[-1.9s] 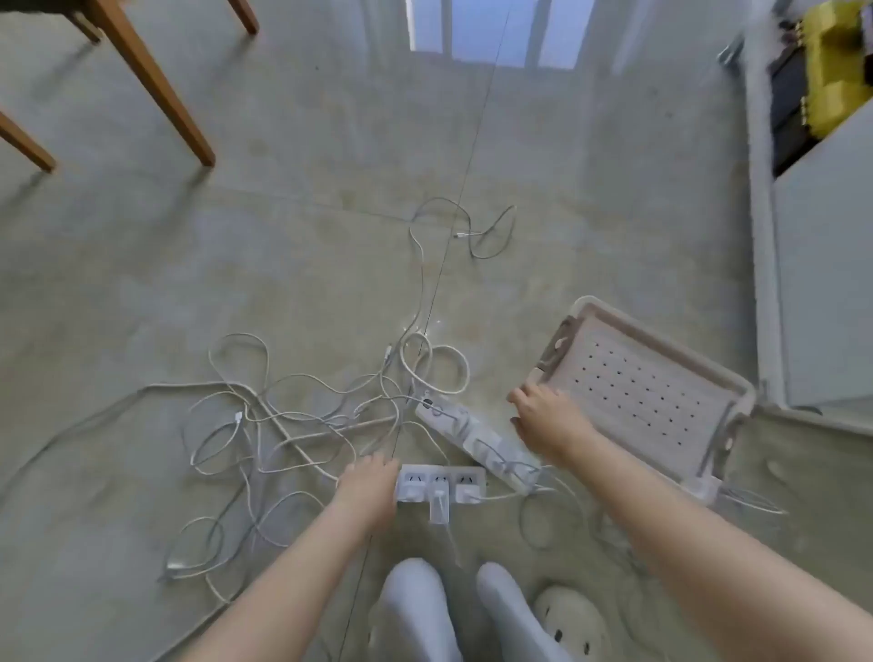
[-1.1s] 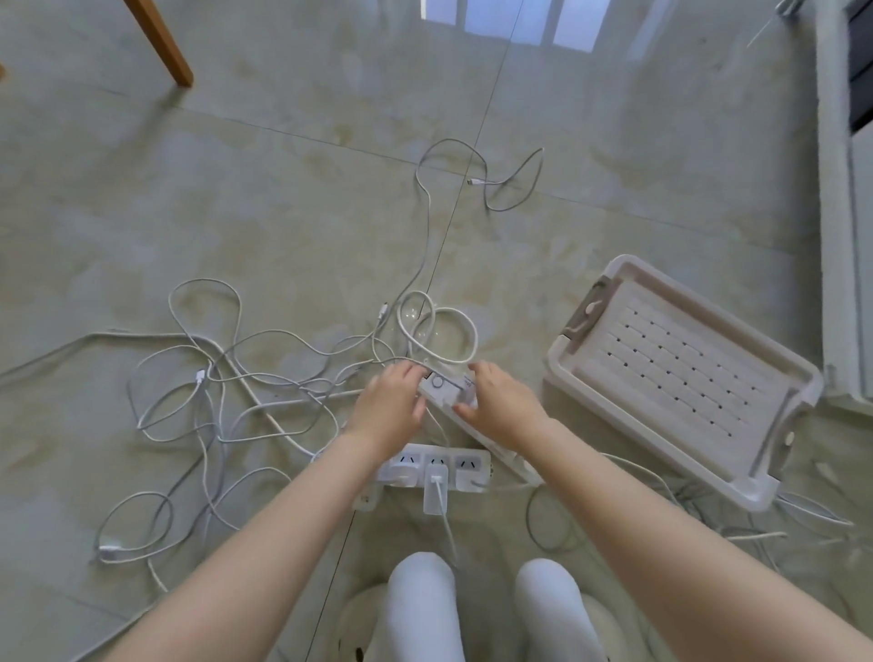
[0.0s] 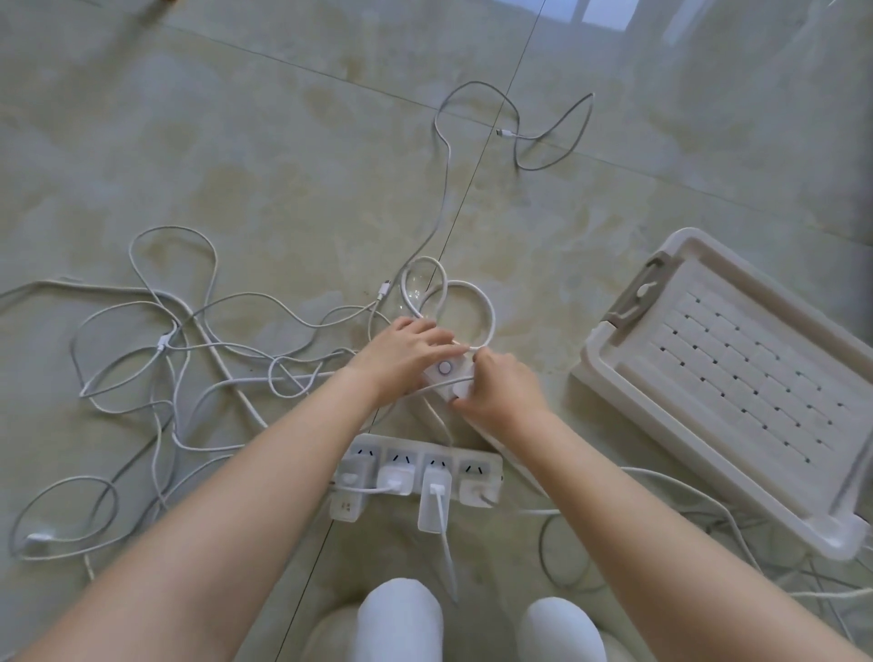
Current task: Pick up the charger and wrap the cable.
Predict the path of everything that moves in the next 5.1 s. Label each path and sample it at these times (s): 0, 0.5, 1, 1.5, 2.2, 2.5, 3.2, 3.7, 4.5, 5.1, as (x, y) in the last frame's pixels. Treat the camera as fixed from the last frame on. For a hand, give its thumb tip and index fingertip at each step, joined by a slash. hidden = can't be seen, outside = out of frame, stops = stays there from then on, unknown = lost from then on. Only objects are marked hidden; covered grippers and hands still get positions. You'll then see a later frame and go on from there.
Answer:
white charger with cable: (465, 378) (464, 382) (497, 373) (465, 379) hidden hidden hidden hidden hidden hidden
left hand: (410, 372)/(468, 346) (430, 372)/(467, 346) (455, 355)/(468, 345) (512, 278)/(517, 311) unknown
right hand: (453, 384)/(471, 361) (453, 393)/(464, 361) (503, 381)/(495, 336) (506, 384)/(482, 239) unknown

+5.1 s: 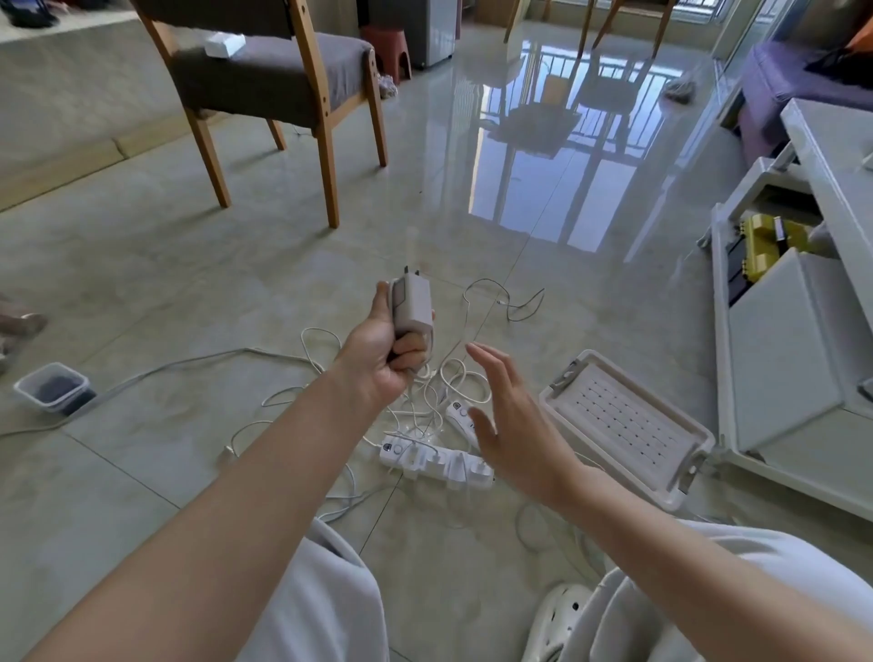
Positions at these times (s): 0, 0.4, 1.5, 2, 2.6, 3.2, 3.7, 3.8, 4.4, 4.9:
white charger with cable: (412, 306) (442, 309) (421, 342) (428, 330) (444, 315) (442, 379) (450, 342) (449, 331) (426, 299) (429, 316)
left hand: (385, 283)/(420, 305) (417, 285)/(448, 309) (428, 299)/(420, 337) (418, 291)/(426, 331) (424, 286)/(451, 314) (473, 368)/(449, 368) (471, 359)/(452, 321) (471, 344)/(444, 310) (432, 283)/(409, 294) (412, 299)/(437, 299)
right hand: (470, 406)/(468, 343) (441, 388)/(455, 344) (474, 393)/(478, 398) (473, 420)/(452, 408) (448, 401)/(467, 422) (485, 378)/(495, 396) (494, 365)/(492, 386) (500, 360)/(500, 375) (464, 396)/(433, 403) (448, 390)/(432, 410)

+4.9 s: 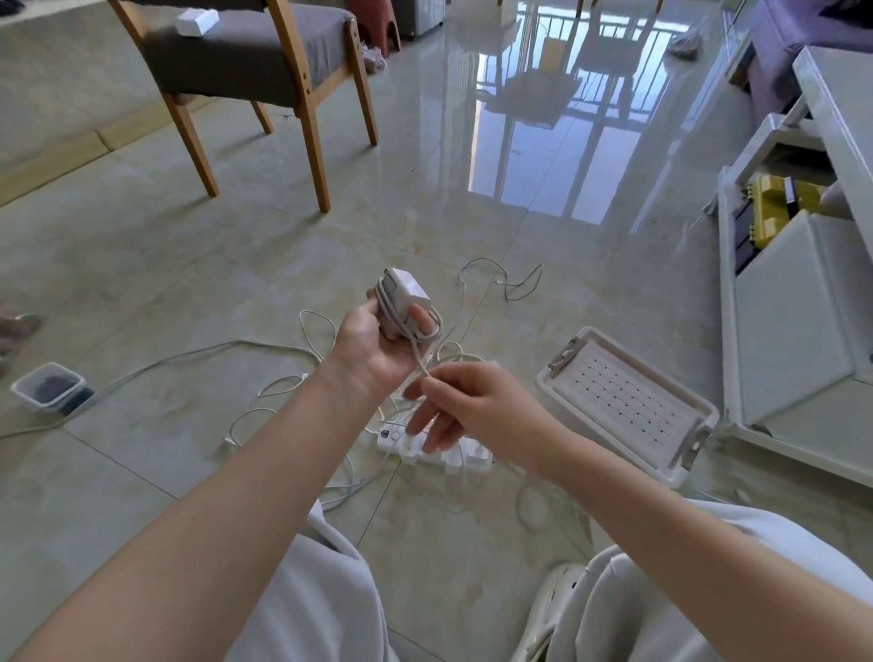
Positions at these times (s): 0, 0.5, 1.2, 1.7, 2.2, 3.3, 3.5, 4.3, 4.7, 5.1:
white charger with cable: (404, 302) (410, 285) (437, 347) (428, 297) (430, 292) (423, 367) (403, 309) (405, 285) (425, 338) (411, 380)
left hand: (389, 284)/(414, 283) (402, 257)/(428, 283) (456, 339)/(434, 328) (427, 281)/(414, 291) (420, 299)/(440, 293) (434, 363)/(418, 355) (407, 307)/(384, 298) (390, 270)/(421, 271) (423, 304)/(442, 342) (432, 347)/(411, 370)
right hand: (424, 379)/(408, 402) (438, 377)/(446, 408) (482, 332)/(514, 352) (439, 381)/(430, 379) (438, 380)/(445, 399) (457, 349)/(490, 367) (461, 332)/(468, 351) (420, 416)/(410, 416) (479, 358)/(482, 361) (478, 345)/(492, 347)

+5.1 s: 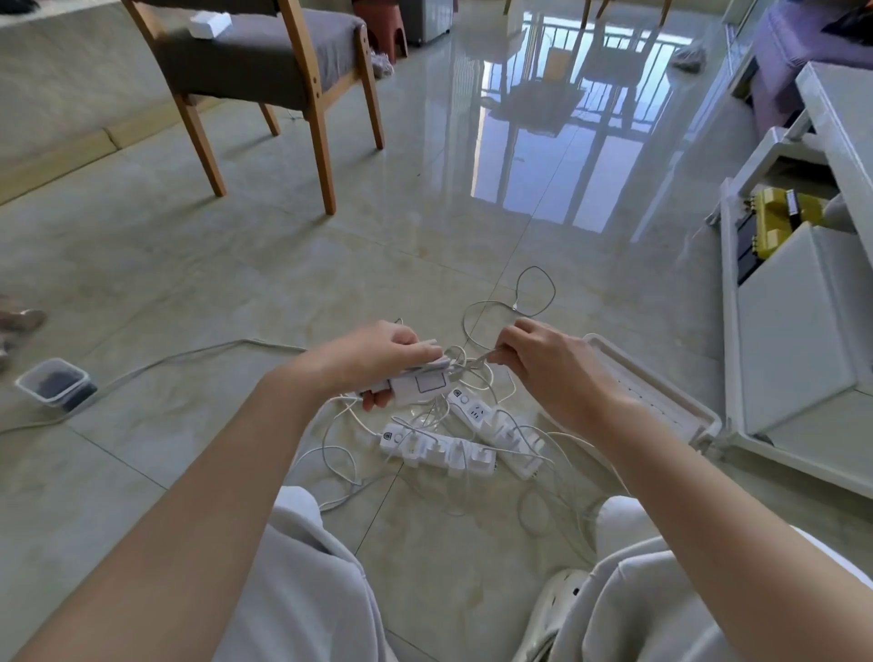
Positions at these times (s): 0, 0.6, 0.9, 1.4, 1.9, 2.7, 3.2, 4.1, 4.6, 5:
white charger with cable: (421, 381) (407, 310) (417, 294) (446, 321) (441, 353) (411, 283) (441, 322) (439, 352) (428, 305) (437, 282)
left hand: (443, 349)/(421, 371) (405, 301)/(389, 297) (402, 279)/(417, 290) (443, 285)/(463, 315) (461, 333)/(439, 335) (403, 262)/(387, 274) (434, 291)/(455, 316) (444, 334)/(426, 332) (415, 311)/(416, 291) (433, 273)/(424, 282)
right hand: (488, 348)/(501, 351) (428, 403)/(417, 393) (414, 426)/(396, 405) (474, 355)/(492, 376) (487, 336)/(486, 344) (432, 383)/(409, 375) (442, 399)/(459, 423) (473, 348)/(482, 356) (457, 355)/(445, 348) (447, 359)/(430, 384)

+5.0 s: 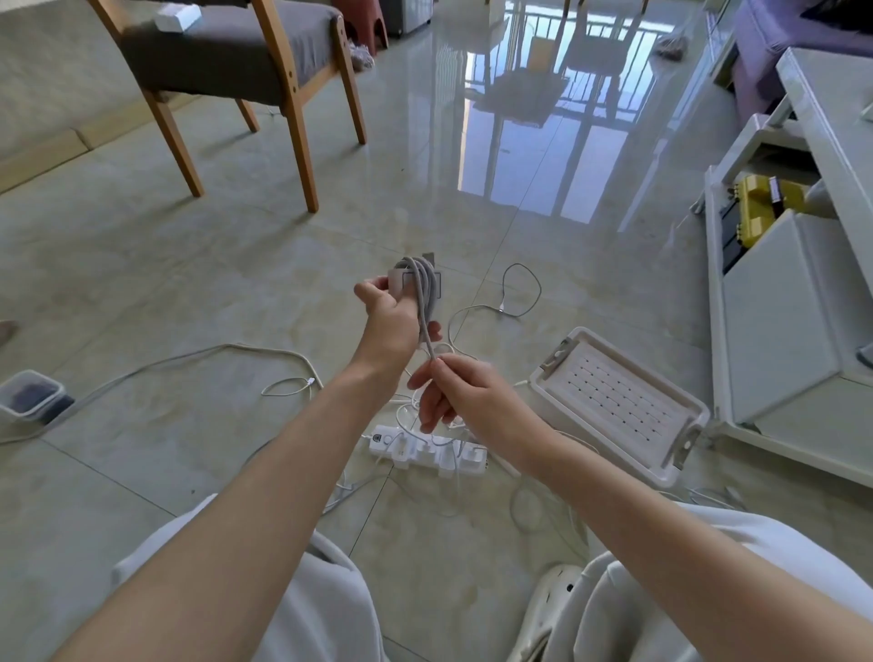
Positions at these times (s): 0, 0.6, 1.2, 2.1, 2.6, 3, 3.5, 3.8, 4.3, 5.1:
white charger with cable: (416, 284) (449, 295) (431, 373) (396, 319) (414, 414) (425, 403) (442, 378) (455, 385) (465, 373) (401, 323)
left hand: (412, 274)/(403, 284) (428, 280)/(470, 274) (451, 332)/(442, 351) (395, 305)/(381, 303) (420, 362)/(414, 394) (435, 354)/(433, 389) (432, 340)/(453, 359) (461, 349)/(470, 359) (460, 297)/(460, 319) (428, 304)/(413, 307)
right hand: (429, 364)/(411, 391) (437, 372)/(442, 391) (441, 384)/(448, 385) (450, 343)/(442, 354) (424, 388)/(426, 362) (437, 396)/(442, 372) (451, 381)/(459, 357) (448, 393)/(463, 375) (458, 350)/(468, 342) (520, 338)/(528, 352)

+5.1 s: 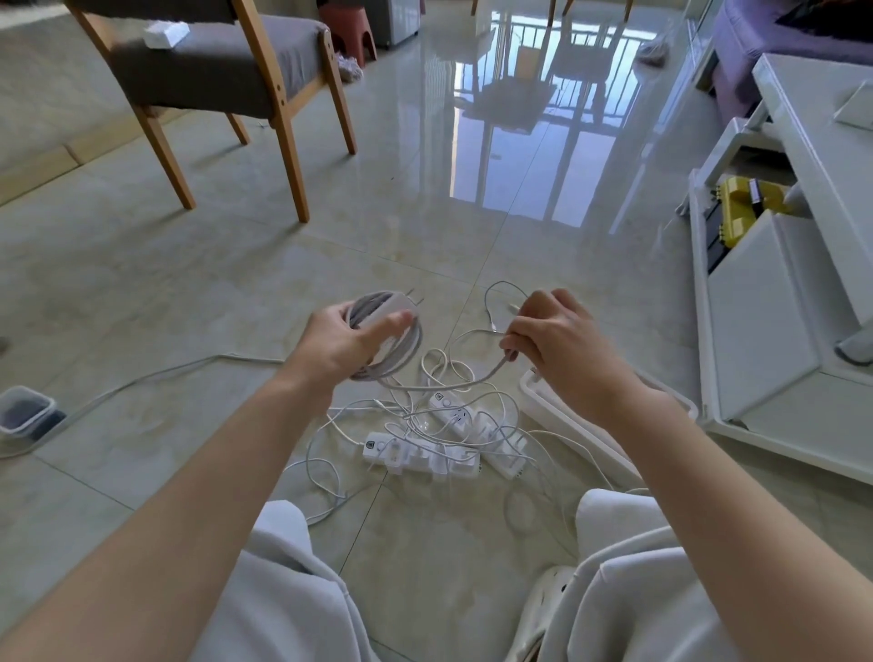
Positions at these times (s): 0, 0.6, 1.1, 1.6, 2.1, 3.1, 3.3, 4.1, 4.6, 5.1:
white charger with cable: (386, 329) (398, 318) (381, 305) (392, 301) (408, 307) (415, 305) (422, 325) (421, 332) (423, 342) (428, 336)
left hand: (411, 310)/(397, 313) (408, 277)/(404, 309) (370, 264)/(381, 292) (381, 263)/(409, 280) (401, 268)/(425, 292) (404, 268)/(441, 290) (424, 282)/(445, 316) (425, 291)/(437, 323) (442, 307)/(439, 328) (448, 306)/(432, 317)
right hand: (502, 341)/(512, 354) (512, 337)/(513, 317) (499, 339)/(481, 331) (452, 399)/(427, 393) (461, 353)/(445, 367) (441, 336)/(430, 345) (445, 351)/(438, 339) (453, 347)/(437, 356) (426, 351)/(449, 334) (464, 317)/(466, 318)

